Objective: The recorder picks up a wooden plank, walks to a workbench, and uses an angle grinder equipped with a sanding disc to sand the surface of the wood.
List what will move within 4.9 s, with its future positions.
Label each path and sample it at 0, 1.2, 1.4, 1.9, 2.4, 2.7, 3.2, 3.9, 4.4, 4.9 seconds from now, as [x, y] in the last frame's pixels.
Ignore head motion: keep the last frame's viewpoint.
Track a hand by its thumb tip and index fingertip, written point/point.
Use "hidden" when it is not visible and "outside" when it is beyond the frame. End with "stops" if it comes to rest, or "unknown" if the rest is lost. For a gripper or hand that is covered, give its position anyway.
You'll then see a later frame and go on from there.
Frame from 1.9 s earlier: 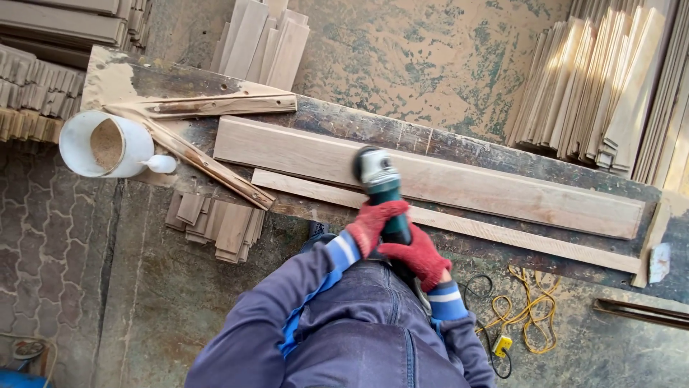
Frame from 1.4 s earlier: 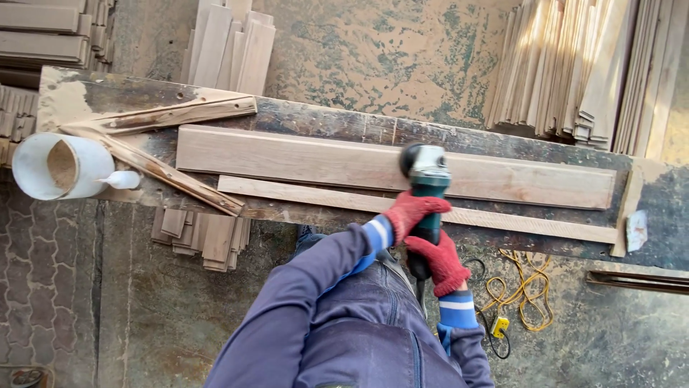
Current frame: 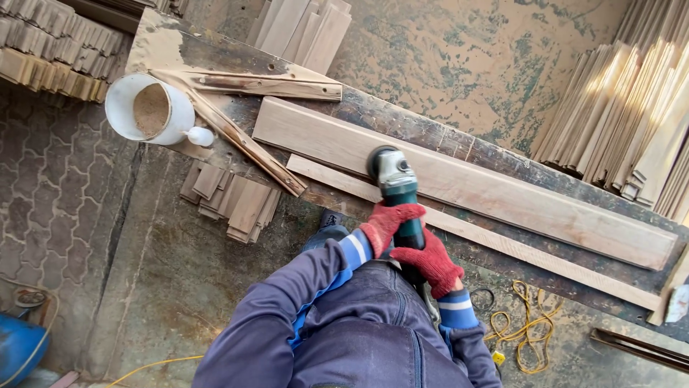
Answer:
teal angle grinder: [401, 200] [405, 205] [429, 206] [428, 199] [368, 177] [443, 209] [371, 172] [367, 171] [467, 213] [382, 190]
left hand: [427, 209]/[413, 202] [436, 216]/[417, 209] [453, 217]/[440, 211] [450, 209]/[437, 200] [392, 180]/[381, 178] [462, 217]/[447, 206] [393, 174]/[386, 174] [391, 172]/[382, 171] [486, 222]/[473, 213] [403, 192]/[395, 190]
right hand: [387, 254]/[404, 239] [390, 259]/[406, 243] [407, 258]/[423, 247] [405, 248]/[421, 241] [354, 231]/[375, 219] [413, 251]/[428, 247] [350, 225]/[372, 215] [355, 224]/[376, 214] [441, 256]/[451, 255] [369, 245]/[387, 232]

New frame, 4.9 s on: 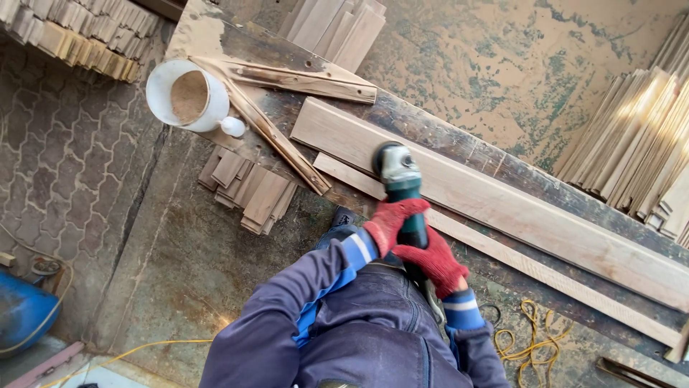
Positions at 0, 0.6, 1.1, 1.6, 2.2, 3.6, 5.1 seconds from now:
teal angle grinder: [404, 197] [443, 220] [520, 257] [472, 244] [510, 254] [480, 246] [558, 278]
wide wooden plank: [484, 202] [484, 202] [484, 202] [493, 211] [530, 229] stops
left hand: [425, 201]/[417, 199] [463, 225]/[452, 220] [544, 279]/[535, 260] [491, 256]/[491, 242] [544, 279]/[521, 259] [514, 269]/[488, 248] [587, 305]/[559, 279]
right hand: [387, 252]/[405, 239] [426, 266]/[440, 248] [572, 270]/[604, 264] [573, 249]/[598, 239] [484, 307]/[504, 287] [451, 293]/[471, 279] [509, 306]/[526, 306]

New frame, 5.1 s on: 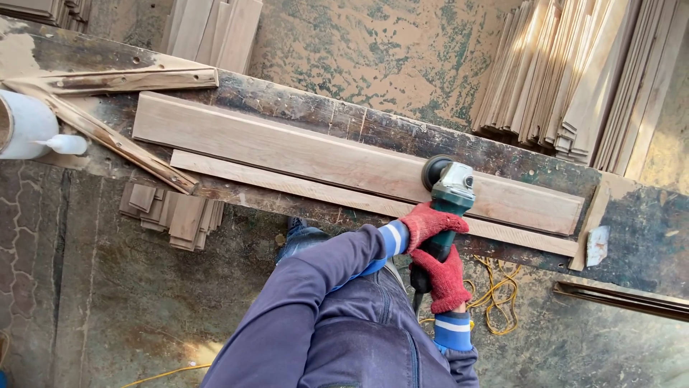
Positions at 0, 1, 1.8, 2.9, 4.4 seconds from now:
teal angle grinder: [447, 212] [438, 209] [393, 196] [456, 227] [395, 203]
left hand: [471, 230]/[454, 214] [464, 227]/[447, 212] [424, 209]/[406, 199] [482, 248]/[462, 228] [250, 126]/[244, 110]
right hand: [407, 252]/[427, 248] [405, 252]/[427, 247] [370, 246]/[393, 233] [417, 267]/[434, 258] [357, 223]/[384, 217]

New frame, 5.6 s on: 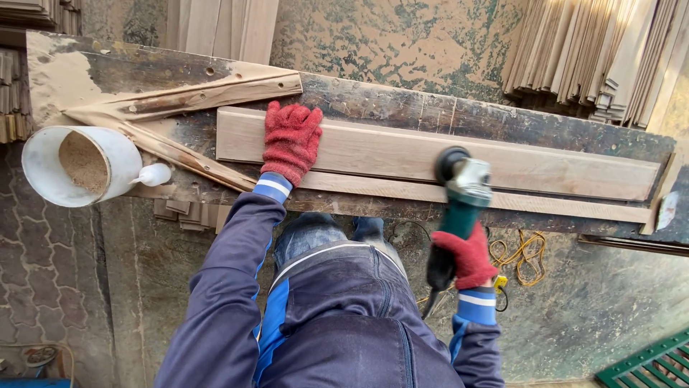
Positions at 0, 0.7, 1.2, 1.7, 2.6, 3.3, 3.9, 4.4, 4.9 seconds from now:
teal angle grinder: [461, 212] [469, 216] [366, 204] [475, 208] [574, 202] [485, 217] [488, 212] [473, 207] [381, 203]
right hand: [427, 234]/[451, 218] [432, 235]/[454, 223] [353, 238]/[374, 200] [440, 227]/[463, 214] [541, 220]/[560, 210] [461, 236]/[481, 213] [458, 224]/[479, 214] [436, 221]/[460, 211] [352, 230]/[382, 203]

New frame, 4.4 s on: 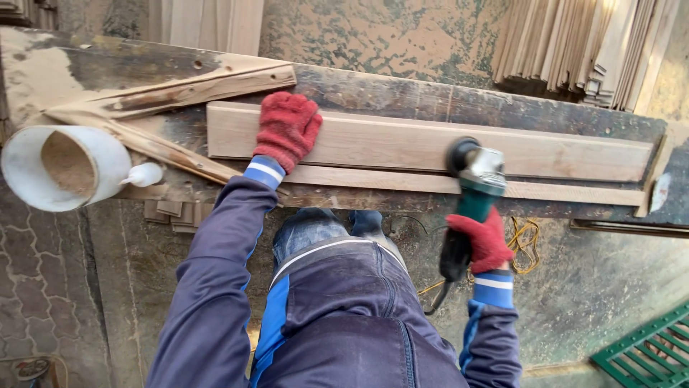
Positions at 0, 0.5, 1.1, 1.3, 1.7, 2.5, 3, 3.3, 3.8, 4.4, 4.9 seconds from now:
teal angle grinder: [474, 203] [381, 202] [381, 208] [343, 194] [422, 203] [366, 195] [412, 187] [341, 190] [386, 198] [327, 178] [490, 201]
left hand: [322, 119]/[310, 117] [316, 120]/[315, 112] [308, 98]/[309, 107] [304, 80]/[308, 110] [309, 84]/[307, 112] [303, 83]/[312, 101] [301, 79]/[313, 99] [300, 68]/[307, 104] [292, 64]/[307, 105] [297, 61]/[309, 95] [326, 106]/[306, 118]
right hand: [438, 218]/[461, 208] [353, 231]/[382, 202] [351, 236]/[377, 206] [322, 225]/[350, 196] [389, 223]/[418, 204] [342, 227]/[368, 193] [390, 213]/[405, 184] [333, 228]/[348, 186] [371, 232]/[387, 197] [317, 215]/[337, 175] [457, 210]/[478, 200]

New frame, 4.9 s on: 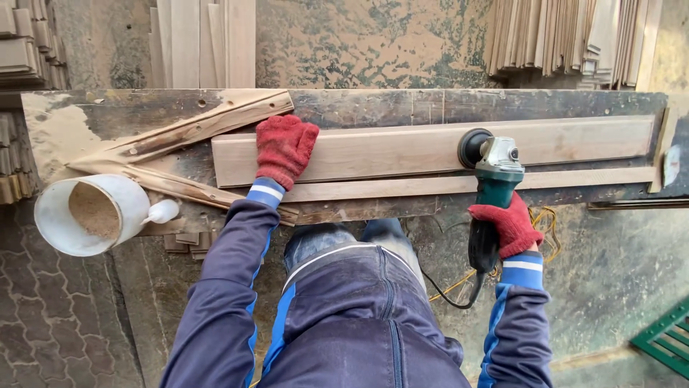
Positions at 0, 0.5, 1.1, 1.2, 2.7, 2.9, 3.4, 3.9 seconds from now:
teal angle grinder: [493, 193] [442, 190] [545, 182] [511, 189] [333, 182] [443, 176] [374, 168] [548, 177]
wide wooden plank: [436, 149] [436, 149] [436, 149] [436, 149] [428, 139] [423, 140] [430, 133] [409, 126]
left hand: [320, 126]/[303, 140] [333, 131]/[322, 132] [333, 134]/[330, 130] [335, 134]/[327, 137] [210, 157]/[208, 141] [211, 158]/[209, 140] [209, 161]/[206, 144] [213, 147]/[213, 143]
right hand: [462, 206]/[482, 193] [433, 219]/[443, 183] [527, 202]/[534, 182] [482, 211]/[498, 190] [326, 218]/[342, 180] [411, 200]/[432, 182] [357, 202]/[376, 168] [522, 193]/[534, 180]

